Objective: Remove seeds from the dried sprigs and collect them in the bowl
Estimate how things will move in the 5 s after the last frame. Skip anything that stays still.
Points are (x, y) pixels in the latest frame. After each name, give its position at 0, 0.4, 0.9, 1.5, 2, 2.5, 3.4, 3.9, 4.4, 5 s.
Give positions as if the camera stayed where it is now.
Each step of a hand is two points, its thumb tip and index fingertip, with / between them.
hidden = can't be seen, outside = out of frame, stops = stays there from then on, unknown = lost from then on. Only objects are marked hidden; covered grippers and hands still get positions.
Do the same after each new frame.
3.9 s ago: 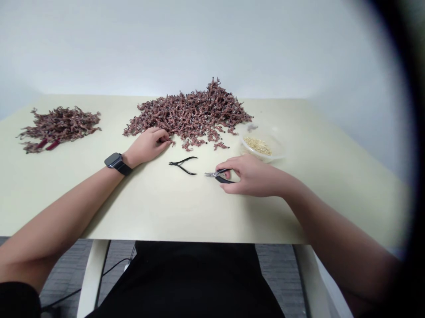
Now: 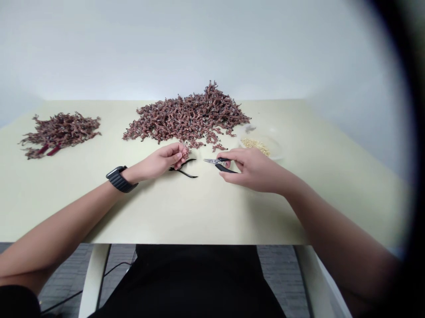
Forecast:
small reddish-brown sprig: (182, 156) (180, 147) (179, 155) (169, 154) (167, 147) (188, 156) (190, 159) (190, 159) (189, 158) (185, 151)
left hand: (187, 155)/(187, 159) (180, 153)/(174, 153) (180, 142)/(189, 154) (177, 148)/(165, 158) (175, 147)/(173, 153) (191, 159)/(190, 167) (194, 165)/(188, 174) (195, 165)/(188, 175) (194, 163)/(187, 174) (186, 153)/(184, 161)
right hand: (224, 174)/(224, 170) (224, 174)/(222, 169) (224, 173)/(220, 166) (224, 174)/(221, 166) (224, 172)/(222, 167) (220, 174)/(219, 168) (217, 178)/(211, 163) (217, 179)/(211, 164) (217, 177)/(213, 163) (218, 174)/(216, 164)

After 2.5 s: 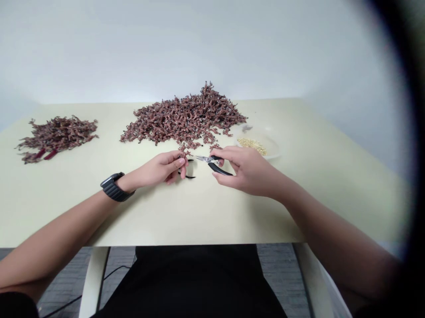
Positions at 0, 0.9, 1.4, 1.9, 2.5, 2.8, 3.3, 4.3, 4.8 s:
pliers with thick black handles: (212, 162) (211, 167) (210, 167) (211, 166) (213, 164) (212, 167) (211, 170) (211, 174) (211, 174)
small reddish-brown sprig: (185, 156) (188, 160) (188, 160) (187, 158) (182, 152) (174, 149) stops
left hand: (188, 160)/(188, 167) (192, 165)/(186, 175) (192, 166)/(186, 176) (192, 164)/(185, 175) (183, 154)/(181, 162) (179, 152)/(177, 157) stops
right hand: (217, 174)/(216, 168) (214, 178)/(208, 163) (215, 179)/(208, 164) (215, 177)/(210, 163) (216, 174)/(214, 164) (211, 176)/(211, 166) (209, 177)/(208, 162) (199, 148)/(194, 151) (198, 149)/(194, 153)

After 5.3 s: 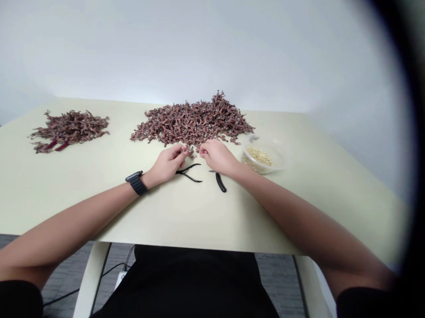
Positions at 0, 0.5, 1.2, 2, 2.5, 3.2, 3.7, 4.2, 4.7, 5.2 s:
small reddish-brown sprig: (185, 150) (184, 150) (185, 151) (185, 154) (185, 155) (192, 162) (202, 165) stops
left hand: (189, 153)/(184, 161) (189, 153)/(185, 161) (190, 153)/(185, 160) (197, 158)/(195, 155) (194, 158)/(193, 159) (193, 159)/(197, 164) (202, 168)/(204, 172) (204, 173)/(201, 173) stops
right hand: (204, 153)/(202, 157) (202, 153)/(201, 156) (209, 157)/(202, 157) (194, 161)/(196, 161) (192, 159)/(194, 161) (209, 162)/(211, 167) (207, 166)/(208, 170) (207, 168)/(208, 173) (208, 170)/(207, 175) (206, 168)/(210, 169)

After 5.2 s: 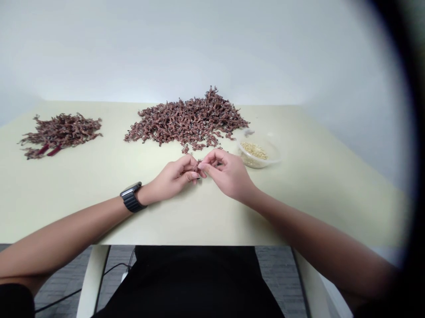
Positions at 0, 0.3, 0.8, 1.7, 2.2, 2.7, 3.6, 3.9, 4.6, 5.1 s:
small reddish-brown sprig: (199, 166) (196, 167) (195, 163) (198, 162) (190, 155) (189, 156) (186, 153) stops
left hand: (199, 173)/(197, 173) (197, 166)/(200, 175) (193, 159)/(197, 158) (192, 172)/(195, 167) (190, 160)/(191, 157) (190, 160)/(192, 157) (190, 153)/(189, 156) stops
right hand: (202, 165)/(205, 166) (201, 165)/(199, 157) (198, 167)/(198, 161) (196, 171)/(201, 161) (253, 137)/(253, 142) (253, 144)/(250, 146) (249, 128)/(248, 131) (266, 142)/(259, 144) (254, 146)/(254, 144) (253, 143)/(250, 136)

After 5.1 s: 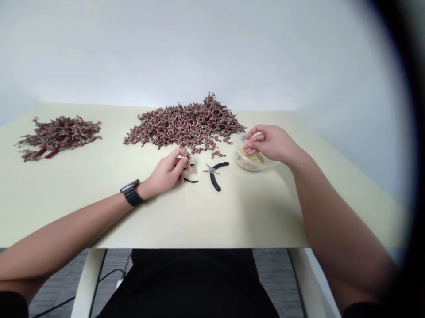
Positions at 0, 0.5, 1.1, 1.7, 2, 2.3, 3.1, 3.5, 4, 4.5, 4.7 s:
small reddish-brown sprig: (185, 156) (183, 154) (189, 157) (189, 159) (185, 155) (193, 163) (195, 167) stops
left hand: (189, 158)/(189, 160) (188, 152)/(185, 157) (190, 161)/(191, 159) (190, 164)/(192, 159) (188, 157)/(188, 157) (195, 162)/(195, 164) (197, 168)/(194, 170) (198, 170)/(195, 172) (198, 175)/(196, 172) (199, 169)/(196, 172) (199, 169)/(196, 173)
right hand: (250, 147)/(247, 140) (207, 161)/(214, 152) (202, 164)/(207, 160) (199, 165)/(200, 170) (202, 163)/(204, 167) (203, 167)/(202, 169) (201, 171)/(199, 173) (202, 172)/(201, 177) stops

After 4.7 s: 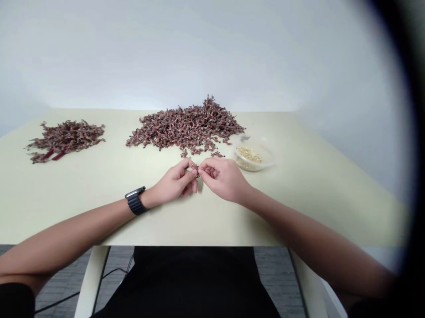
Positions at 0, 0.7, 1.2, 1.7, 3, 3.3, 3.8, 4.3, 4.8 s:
left hand: (198, 169)/(196, 173) (198, 179)/(197, 175) (199, 172)/(196, 175) (199, 173)/(196, 174) (197, 175)/(196, 171) (197, 174)/(198, 168) (197, 170)/(197, 166) (198, 171)/(196, 169) (199, 174)/(195, 172)

